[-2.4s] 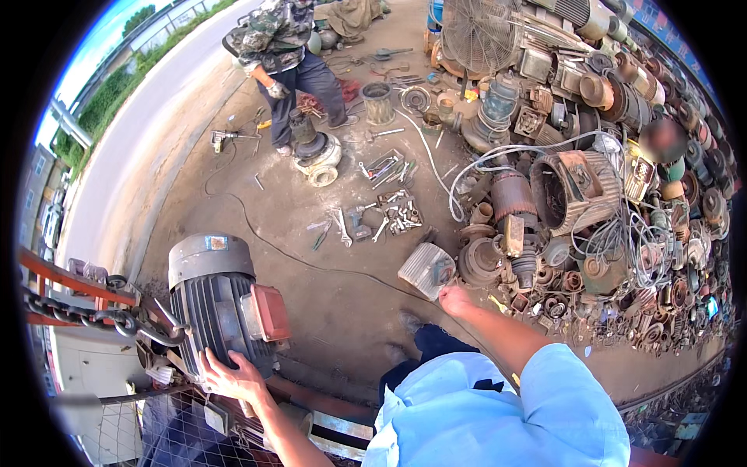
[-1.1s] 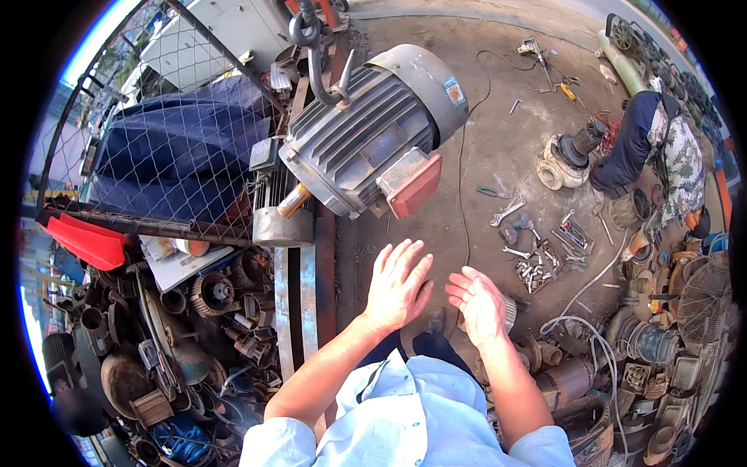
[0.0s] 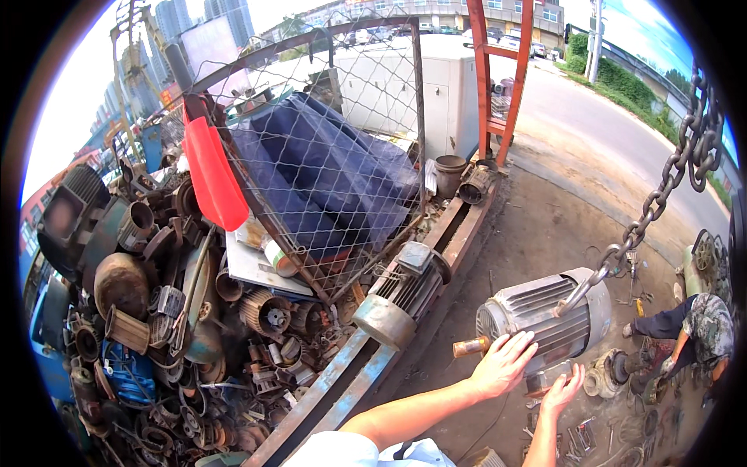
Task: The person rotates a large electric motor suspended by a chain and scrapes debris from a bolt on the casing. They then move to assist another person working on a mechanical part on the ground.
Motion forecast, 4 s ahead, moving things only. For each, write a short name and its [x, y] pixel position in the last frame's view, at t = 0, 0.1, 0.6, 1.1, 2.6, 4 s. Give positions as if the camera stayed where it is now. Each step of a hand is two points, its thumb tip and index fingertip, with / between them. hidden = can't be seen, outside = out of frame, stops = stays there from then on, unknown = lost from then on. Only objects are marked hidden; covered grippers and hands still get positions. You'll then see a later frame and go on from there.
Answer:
left hand: [520, 369]/[534, 344] [520, 370]/[534, 345] [518, 371]/[535, 344] [532, 360]/[542, 335] [532, 360]/[538, 334] [546, 362]/[559, 335]
right hand: [564, 375]/[577, 365] [565, 376]/[578, 367] [562, 382]/[575, 372] outside [477, 466]/[478, 466] [501, 455]/[502, 453]

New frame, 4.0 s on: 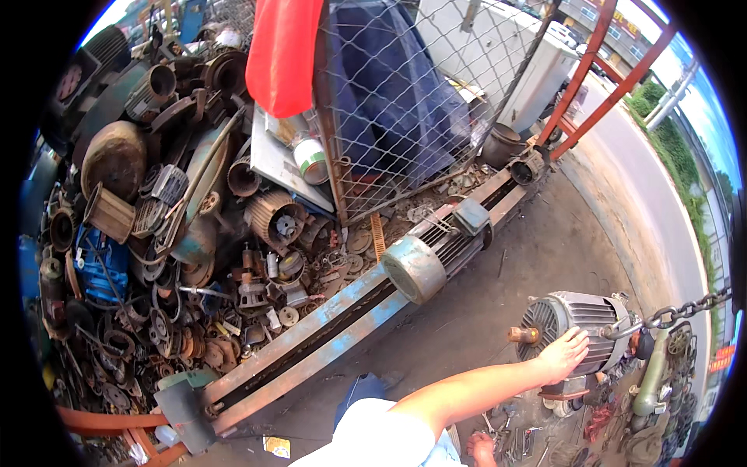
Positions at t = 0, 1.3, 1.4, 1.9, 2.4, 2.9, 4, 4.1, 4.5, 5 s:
large grey electric motor with red terminal box: [574, 334] [589, 337] [591, 336] [583, 329] [579, 324] [579, 323] [579, 332] stops
left hand: [567, 367]/[584, 347] [549, 377]/[574, 349] [548, 376]/[574, 350] [547, 372]/[572, 346] [548, 369]/[575, 341] [546, 370]/[574, 344] [544, 379]/[572, 352] stops
right hand: [473, 436]/[473, 434] [573, 346]/[584, 335] [570, 343]/[580, 333] [561, 332]/[568, 326] [560, 329]/[567, 323] [559, 331]/[566, 325] [557, 338]/[565, 332] stops

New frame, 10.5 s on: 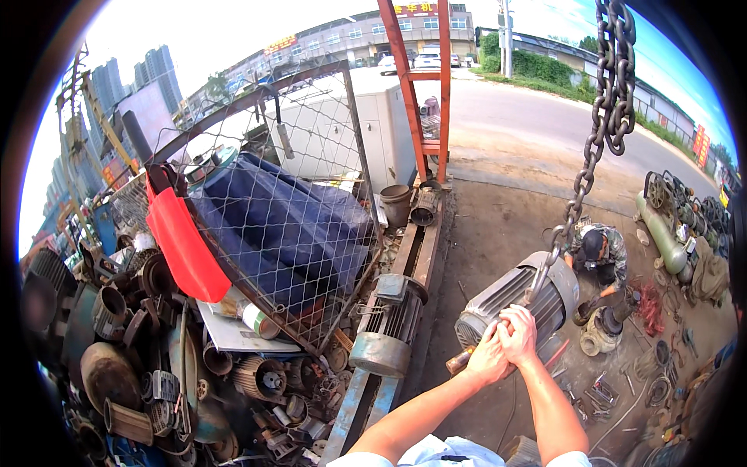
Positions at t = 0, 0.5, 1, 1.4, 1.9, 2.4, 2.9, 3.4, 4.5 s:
left hand: [515, 362]/[521, 328] [515, 363]/[522, 329] [517, 363]/[523, 327] [523, 358]/[527, 323] [527, 354]/[531, 320] [527, 353]/[532, 320] [525, 351]/[528, 317] [521, 359]/[526, 322] [520, 359]/[523, 327]

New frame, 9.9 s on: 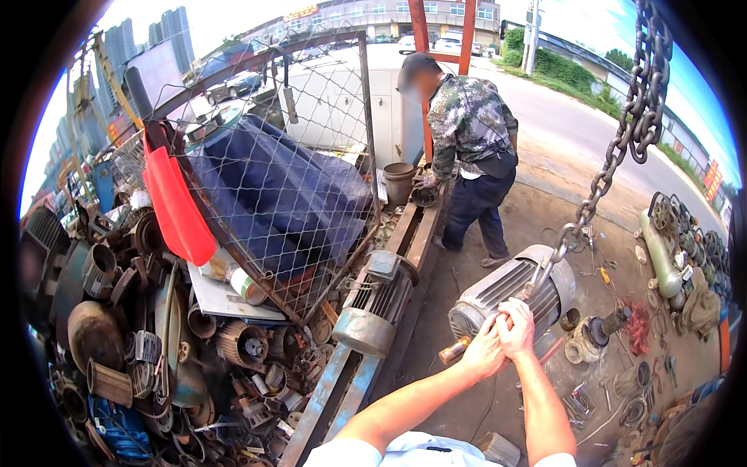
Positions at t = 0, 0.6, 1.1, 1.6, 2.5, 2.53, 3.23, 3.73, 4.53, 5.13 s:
large grey electric motor with red terminal box: [515, 298] [513, 298] [511, 299] [511, 296] [515, 296] [514, 297] [511, 299] [521, 296] [522, 284] [523, 278]

